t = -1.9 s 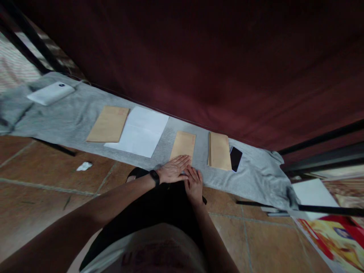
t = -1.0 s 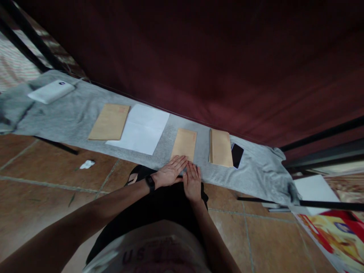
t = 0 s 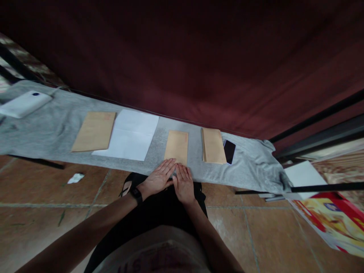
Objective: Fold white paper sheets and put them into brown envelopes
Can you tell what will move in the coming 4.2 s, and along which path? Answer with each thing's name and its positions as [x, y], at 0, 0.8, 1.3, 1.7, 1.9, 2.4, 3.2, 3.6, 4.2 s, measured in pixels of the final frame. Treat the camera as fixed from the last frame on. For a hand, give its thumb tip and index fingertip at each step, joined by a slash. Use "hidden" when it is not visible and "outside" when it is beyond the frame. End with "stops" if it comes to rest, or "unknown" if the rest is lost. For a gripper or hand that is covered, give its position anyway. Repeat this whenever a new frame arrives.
left hand: [175, 181]/[178, 165] [175, 181]/[180, 167] [174, 181]/[179, 167] [175, 181]/[179, 167] [175, 181]/[179, 167] [174, 181]/[179, 167] [174, 180]/[179, 167] [174, 179]/[178, 167] [177, 171]/[180, 160]
right hand: [174, 177]/[175, 166] [180, 174]/[181, 165] [179, 169]/[179, 161] [181, 160]/[181, 152] [182, 155]/[182, 148] [181, 148]/[184, 141] [180, 152]/[184, 145] [179, 164]/[181, 155] [177, 174]/[176, 166]

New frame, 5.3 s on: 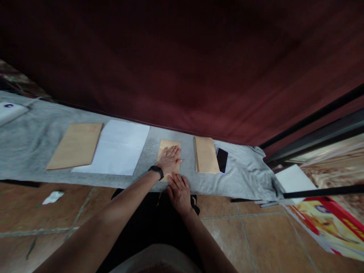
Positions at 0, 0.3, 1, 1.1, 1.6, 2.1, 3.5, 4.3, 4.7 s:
left hand: [181, 160]/[181, 150] [180, 158]/[179, 148] [174, 158]/[170, 148] [173, 160]/[170, 149] [167, 176]/[170, 165] [161, 191]/[169, 180] [161, 190]/[168, 180] [169, 175]/[173, 168] [178, 162]/[180, 153]
right hand: [168, 187]/[168, 177] [168, 187]/[168, 177] [168, 187]/[168, 177] [168, 187]/[168, 177] [168, 186]/[171, 175] [173, 188]/[178, 176] [172, 153]/[177, 146] [165, 192]/[169, 178] [166, 193]/[167, 179]

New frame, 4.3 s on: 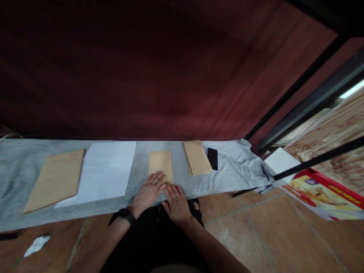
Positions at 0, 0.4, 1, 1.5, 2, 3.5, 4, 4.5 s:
small brown envelope: [161, 170] [161, 170] [161, 170] [161, 170] [161, 170] [160, 171] [159, 162] [159, 171]
left hand: [164, 186]/[166, 178] [171, 170]/[171, 161] [169, 180]/[171, 170] [165, 204]/[164, 186] [164, 207]/[166, 191] [155, 197]/[163, 189] [160, 182]/[161, 182] [165, 185]/[163, 187]
right hand: [162, 204]/[164, 189] [164, 204]/[161, 191] [165, 206]/[164, 191] [167, 206]/[168, 188] [168, 207]/[169, 189] [175, 187]/[172, 182] [169, 181]/[170, 173] [169, 184]/[169, 182]

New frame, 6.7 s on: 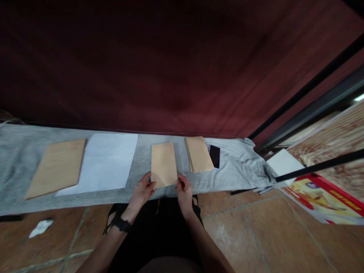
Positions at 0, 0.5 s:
right hand: [179, 181]/[176, 177] [171, 194]/[170, 183]

